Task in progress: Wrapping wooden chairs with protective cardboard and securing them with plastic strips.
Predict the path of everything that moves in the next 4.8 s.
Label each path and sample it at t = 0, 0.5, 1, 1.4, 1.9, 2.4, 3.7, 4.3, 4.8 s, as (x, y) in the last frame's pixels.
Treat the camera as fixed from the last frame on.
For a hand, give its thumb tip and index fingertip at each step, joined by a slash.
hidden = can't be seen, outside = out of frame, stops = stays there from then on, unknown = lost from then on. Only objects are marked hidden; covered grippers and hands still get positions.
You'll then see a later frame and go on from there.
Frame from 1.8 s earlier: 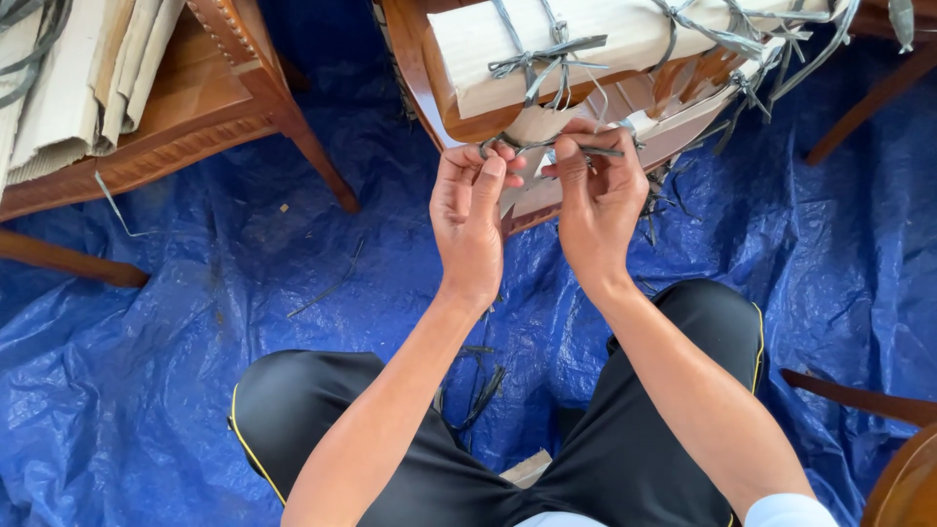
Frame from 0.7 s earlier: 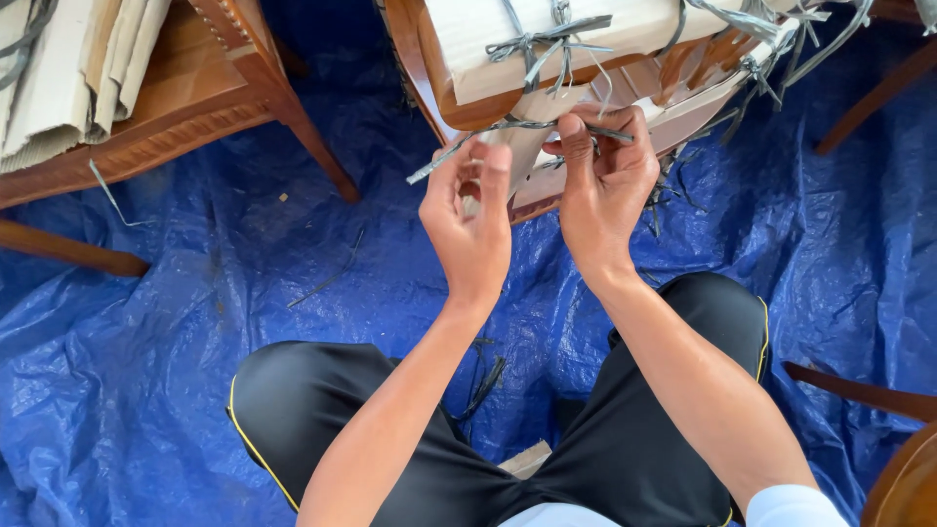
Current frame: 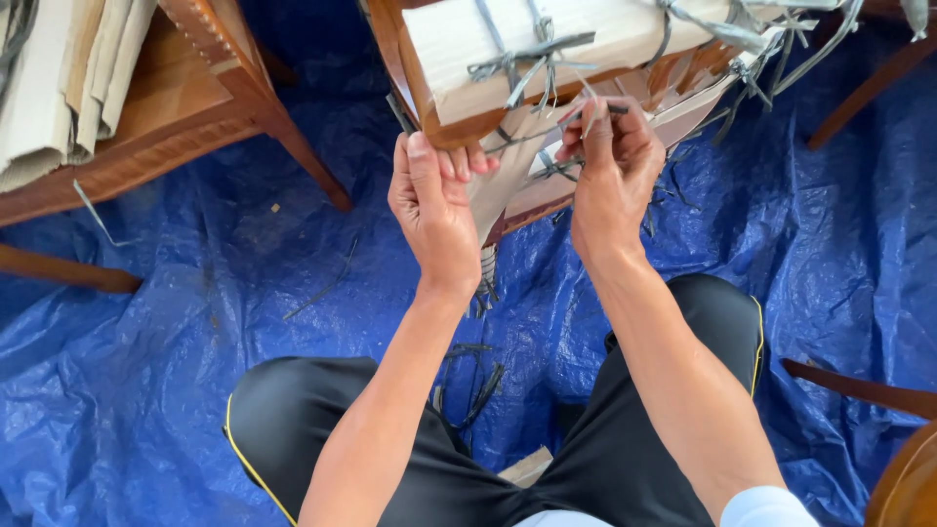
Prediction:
left hand: (415, 140)/(444, 172) (406, 117)/(437, 110) (406, 113)/(435, 96) (433, 144)/(458, 167) (512, 163)/(502, 161) (507, 158)/(514, 161) (511, 166)/(517, 164) (516, 165)/(507, 161) (482, 158)/(476, 156)
right hand: (596, 107)/(577, 123) (548, 142)/(571, 149) (536, 147)/(553, 147) (559, 149)/(561, 155) (550, 161)/(538, 167) (520, 202)/(509, 210) (530, 173)/(530, 141) (533, 143)/(535, 142) (569, 127)/(562, 134)

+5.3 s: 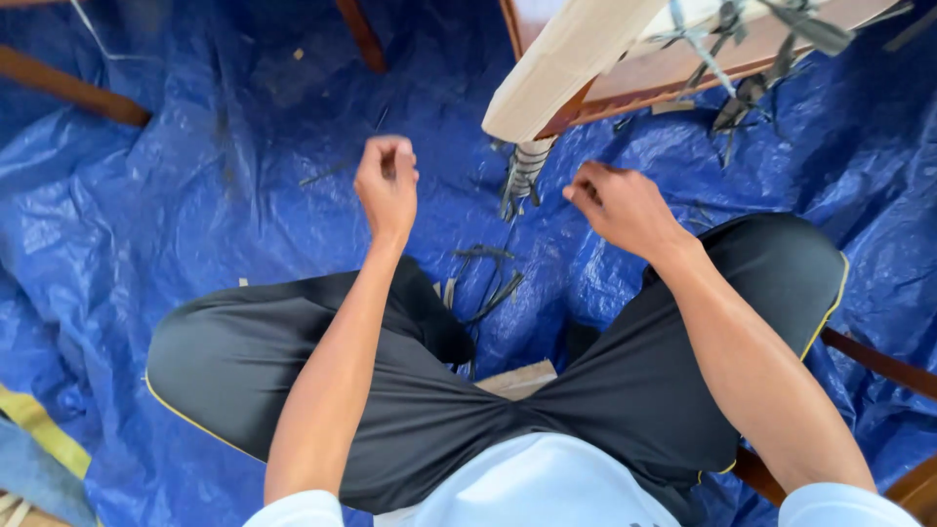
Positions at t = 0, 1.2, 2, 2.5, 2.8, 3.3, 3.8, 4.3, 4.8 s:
grey plastic strip: hidden (543, 220) (566, 108) (510, 17) (469, 17) (505, 114) (502, 121) (587, 179) (560, 179)
left hand: (409, 150)/(412, 156) (495, 264)/(507, 241) (542, 111)/(510, 30) (507, 24)/(519, 1) (502, 34)/(512, 37) (522, 112)/(517, 100) (520, 114)/(509, 108) (522, 133)/(522, 123) (534, 126)/(529, 115)
right hand: (573, 184)/(586, 183) (562, 249)/(547, 260) (591, 78)/(593, 78) (580, 87)/(585, 103) (594, 84)/(599, 93) (602, 135)/(583, 121) (542, 109)/(552, 110) (586, 144)/(570, 115) (557, 137)/(553, 112)

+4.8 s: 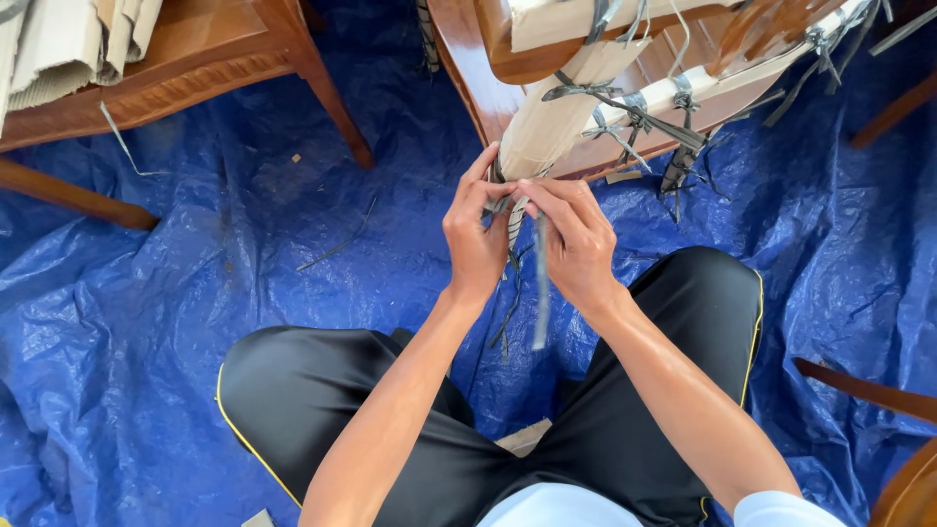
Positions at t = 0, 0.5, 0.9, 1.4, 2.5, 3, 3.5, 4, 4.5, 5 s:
grey plastic strip: (539, 234) (535, 167) (480, 191) (497, 183) (525, 175) (513, 176) (521, 181) (538, 185) (530, 174) (531, 179)
left hand: (514, 194)/(509, 186) (517, 225)/(515, 221) (519, 226)/(526, 214) (488, 197)/(499, 180) (443, 149)/(450, 159) (417, 138)/(430, 155) (451, 190)/(457, 204) (538, 225)/(533, 224) (511, 194)/(522, 168) (520, 189)/(519, 174)
right hand: (532, 202)/(526, 183) (535, 187)/(539, 175) (516, 216)/(497, 180) (515, 207)/(511, 194) (594, 178)/(579, 189) (566, 179)/(545, 173) (558, 194)/(553, 193) (512, 214)/(516, 181) (532, 180)/(533, 173) (541, 170)/(551, 170)

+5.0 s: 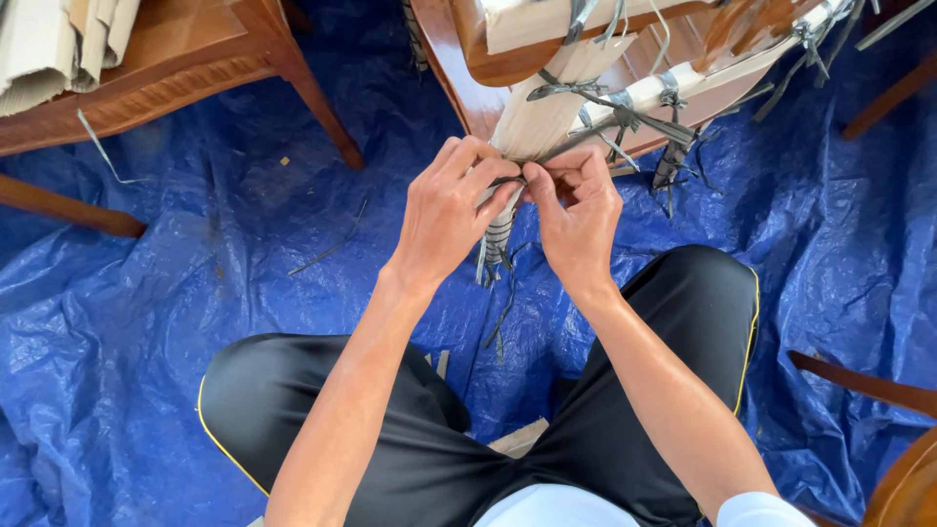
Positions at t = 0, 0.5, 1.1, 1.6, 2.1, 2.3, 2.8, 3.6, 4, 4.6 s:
grey plastic strip: hidden hidden hidden hidden hidden hidden hidden hidden (566, 231) (612, 246)
left hand: (511, 185)/(509, 170) (511, 185)/(506, 175) (512, 191)/(507, 176) (509, 192)/(491, 167) (506, 188)/(498, 184) (492, 183)/(484, 179) (487, 284)/(485, 279) (553, 296)/(553, 290) (516, 214)/(478, 187) (543, 179)/(493, 147)
right hand: (531, 166)/(541, 166) (526, 177)/(530, 178) (522, 193)/(524, 170) (518, 181)/(520, 188) (518, 172)/(527, 176) (552, 159)/(557, 171) (588, 234)/(594, 228) (550, 267)/(551, 265) (576, 236)/(569, 261) (634, 194)/(611, 190)

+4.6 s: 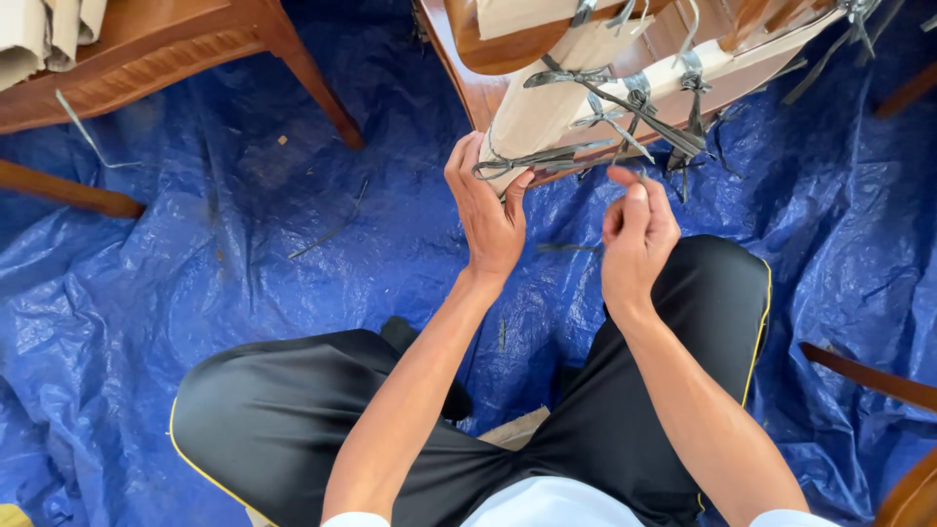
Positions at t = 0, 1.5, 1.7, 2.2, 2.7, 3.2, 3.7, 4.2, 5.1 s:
grey plastic strip: (603, 243) (545, 164) (473, 125) (535, 205) (510, 211) (495, 215) (502, 200) (494, 201) (491, 191)
left hand: (530, 170)/(475, 135) (507, 106)/(519, 109) (462, 88)/(461, 91) (485, 223)/(474, 225) (509, 228)/(502, 227) (527, 246)/(518, 248) (482, 208)/(491, 191) (489, 189)/(495, 209) (436, 174)/(449, 185)
right hand: (628, 187)/(604, 182) (549, 148)/(556, 139) (565, 155)/(570, 146) (549, 216)/(536, 197) (533, 211)/(532, 202) (524, 228)/(488, 201) (515, 223)/(495, 209) (504, 209)/(503, 204) (540, 193)/(508, 199)

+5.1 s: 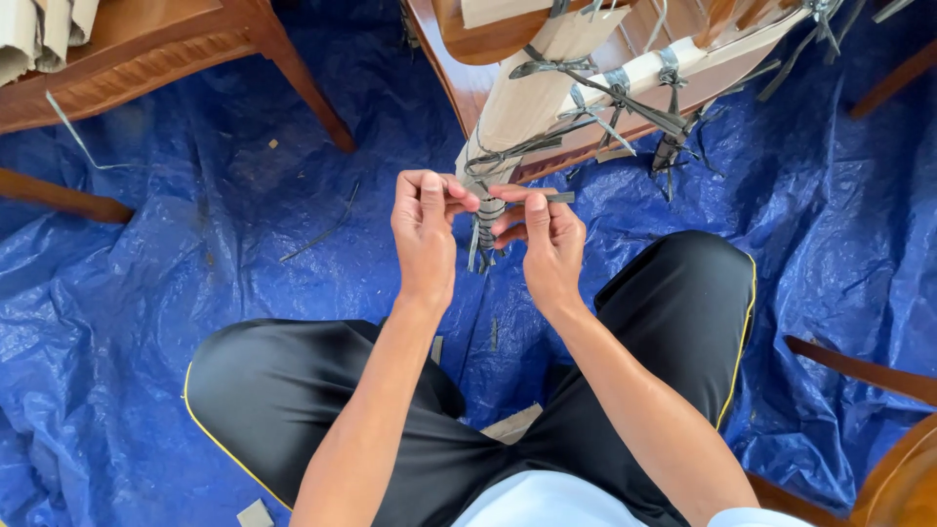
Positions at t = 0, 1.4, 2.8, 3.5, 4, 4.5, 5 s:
left hand: (437, 176)/(449, 187) (439, 159)/(447, 175) (493, 180)/(498, 188) (487, 192)/(481, 177) (454, 193)/(452, 186) (112, 135)/(70, 120) (135, 67)/(131, 76)
right hand: (538, 194)/(507, 200) (515, 201)/(520, 195) (505, 198)/(503, 209) (507, 195)/(497, 194) (526, 207)/(517, 214) (459, 313)/(455, 314) (459, 328)/(456, 327)

